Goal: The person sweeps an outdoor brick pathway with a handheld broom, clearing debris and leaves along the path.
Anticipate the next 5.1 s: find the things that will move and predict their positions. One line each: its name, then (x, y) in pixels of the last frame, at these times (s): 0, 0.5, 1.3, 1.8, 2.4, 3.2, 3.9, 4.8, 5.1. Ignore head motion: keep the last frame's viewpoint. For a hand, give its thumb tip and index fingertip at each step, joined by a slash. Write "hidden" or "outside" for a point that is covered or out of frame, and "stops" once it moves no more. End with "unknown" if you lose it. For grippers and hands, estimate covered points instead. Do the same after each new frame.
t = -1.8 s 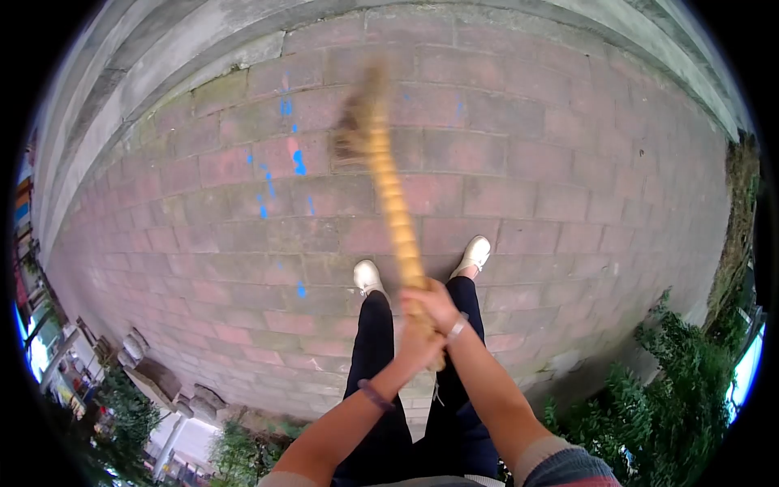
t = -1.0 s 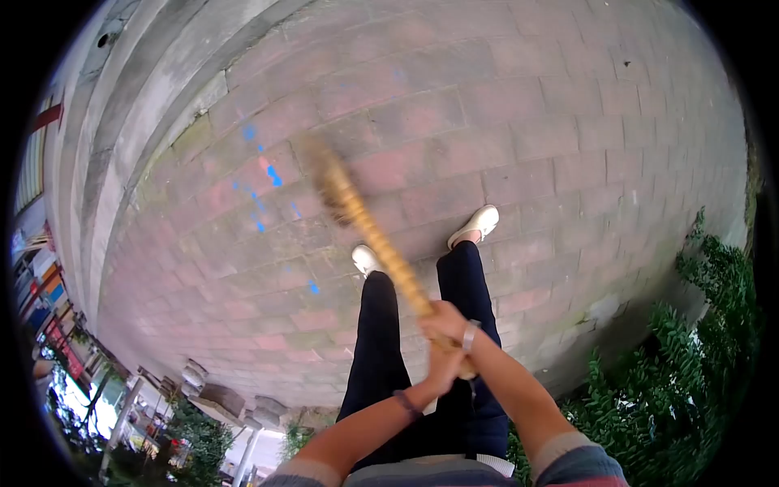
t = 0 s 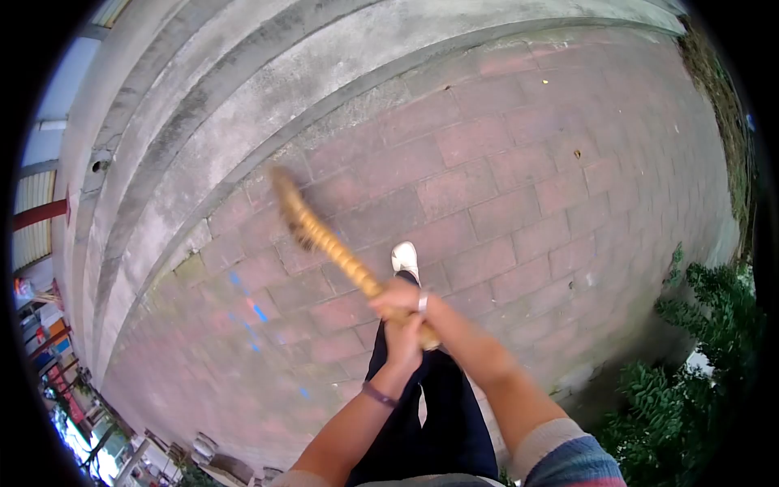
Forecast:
yellow straw broom: (338, 253) (552, 132) (645, 157) (636, 192) (620, 100) (691, 187) (667, 183) (658, 257) (646, 302)
left hand: (423, 315)/(417, 305) (519, 278)/(511, 251) (649, 254)/(643, 243) (669, 290)/(663, 283) (667, 179)/(655, 172) (694, 161)/(688, 161) (676, 123)/(671, 122) (668, 211)/(665, 212) (659, 255)/(655, 257)
right hand: (372, 305)/(376, 307) (515, 217)/(516, 218) (634, 217)/(634, 217) (645, 257)/(643, 262) (639, 149)/(637, 159) (679, 157)/(674, 159) (666, 131)/(663, 130) (667, 217)/(665, 215) (663, 265)/(657, 264)

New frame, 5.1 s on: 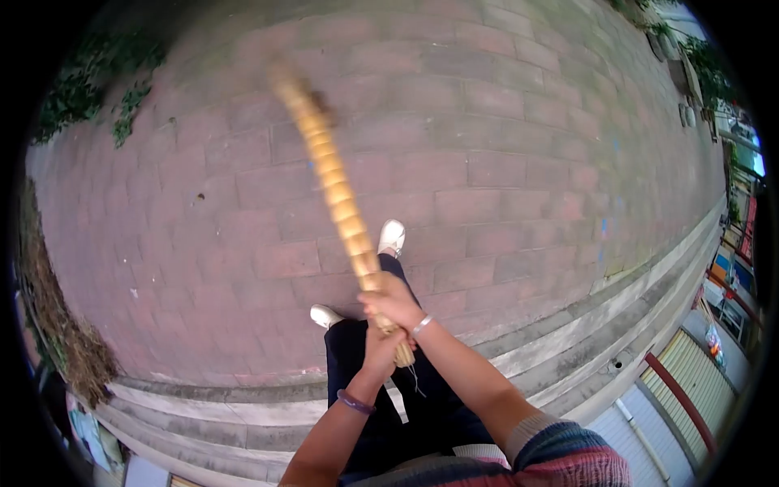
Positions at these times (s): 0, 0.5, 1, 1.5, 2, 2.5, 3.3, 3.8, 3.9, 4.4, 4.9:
yellow straw broom: (335, 185) (390, 156) (542, 112) outside (565, 38) outside outside outside outside outside outside
left hand: (404, 331)/(404, 322) (404, 279)/(402, 276) (515, 203)/(515, 205) (414, 56)/(411, 56) (543, 52)/(539, 56) (588, 25)/(585, 24) outside outside outside outside outside
right hand: (360, 296)/(365, 290) (373, 241)/(378, 244) (505, 165)/(503, 167) (355, 51)/(361, 58) (530, 43)/(529, 47) outside outside outside outside outside outside

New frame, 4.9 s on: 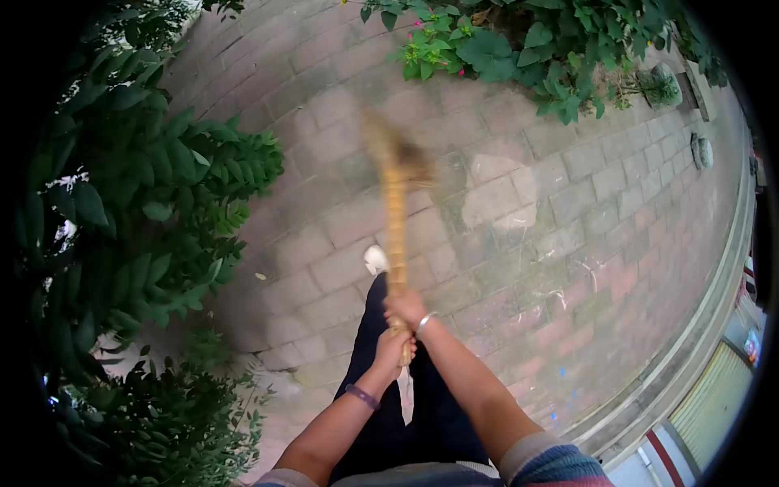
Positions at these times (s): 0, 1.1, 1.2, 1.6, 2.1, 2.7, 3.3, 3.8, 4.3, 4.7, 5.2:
yellow straw broom: (394, 213) outside outside outside outside outside (219, 26) (164, 66) (150, 72) (134, 83) (105, 210)
left hand: (409, 332)/(411, 332) (393, 34)/(395, 36) (372, 18)/(376, 20) outside outside outside (225, 25)/(230, 26) (190, 34)/(192, 33) (156, 57)/(158, 54) (139, 52)/(141, 49) (109, 169)/(111, 168)
right hand: (385, 301)/(388, 301) (368, 31)/(370, 34) (352, 21)/(356, 24) outside outside outside (229, 44)/(236, 42) (184, 56)/(189, 53) (165, 72)/(173, 65) (149, 68)/(150, 66) (110, 194)/(113, 192)

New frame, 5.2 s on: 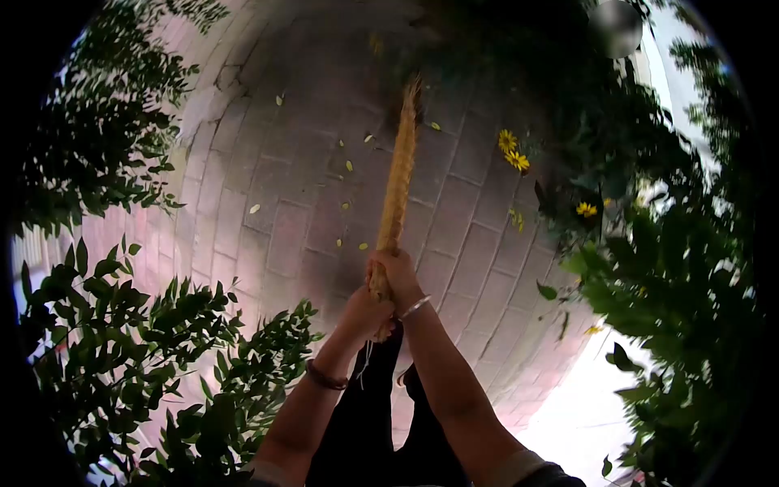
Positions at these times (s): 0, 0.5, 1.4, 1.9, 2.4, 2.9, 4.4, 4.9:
yellow straw broom: (398, 189) (331, 170) (301, 159) (314, 294) (235, 121) (280, 109) (579, 104) (503, 59)
left hand: (389, 309)/(387, 310) (455, 290)/(447, 285) (440, 194)/(428, 198) (354, 247)/(357, 247) (302, 144)/(299, 153) (363, 67)/(357, 74) (596, 119)/(593, 127) (499, 68)/(492, 73)
right hand: (371, 256)/(372, 258) (388, 266)/(394, 263) (375, 204)/(380, 204) (360, 292)/(369, 289) (258, 149)/(264, 149) (327, 98)/(335, 100) (571, 119)/(572, 123) (475, 68)/(478, 74)

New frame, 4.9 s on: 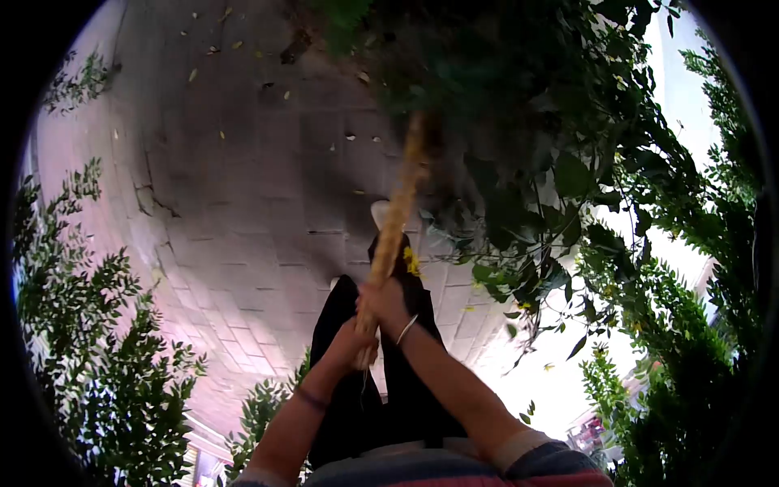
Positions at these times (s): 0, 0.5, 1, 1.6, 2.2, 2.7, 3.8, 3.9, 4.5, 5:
yellow straw broom: (396, 219) (307, 214) (224, 258) (122, 166) (107, 107) (120, 56) hidden hidden hidden outside
left hand: (377, 339)/(373, 330) (282, 319)/(284, 307) (197, 351)/(204, 338) (128, 287)/(132, 270) (114, 217)/(125, 210) (115, 70)/(129, 67) (65, 106)/(73, 101) (63, 114)/(72, 110) unknown
right hand: (360, 288)/(365, 289) (276, 262)/(277, 266) (198, 299)/(198, 305) (115, 236)/(120, 238) (104, 186)/(109, 183) (125, 79)/(132, 75) (69, 94)/(72, 91) (69, 106)/(73, 102) unknown

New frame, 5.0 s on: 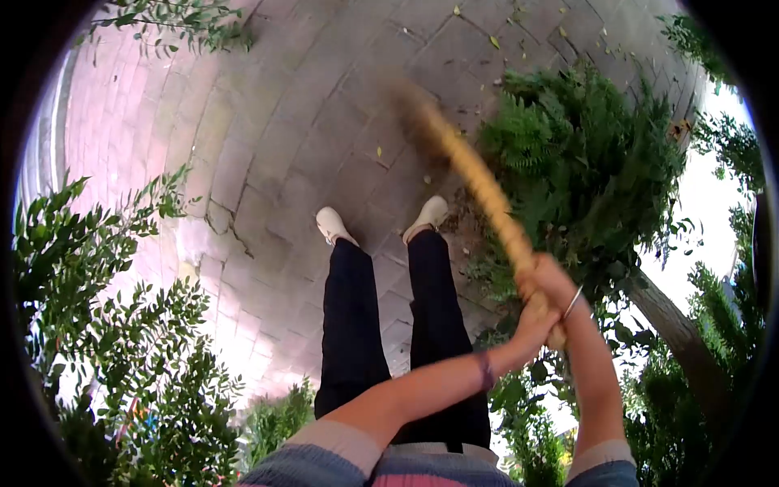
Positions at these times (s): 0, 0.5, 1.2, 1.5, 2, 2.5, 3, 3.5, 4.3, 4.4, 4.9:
yellow straw broom: (483, 189) (461, 226) (337, 78) (230, 36) outside outside outside outside hidden outside hidden
left hand: (556, 309)/(555, 299) (550, 345)/(546, 330) (485, 208)/(478, 200) (309, 40)/(310, 43) outside outside (675, 74)/(672, 78) outside unknown
right hand: (518, 278)/(520, 275) (507, 315)/(505, 307) (396, 175)/(402, 178) (255, 63)/(262, 71) outside outside (620, 39)/(618, 46) outside unknown

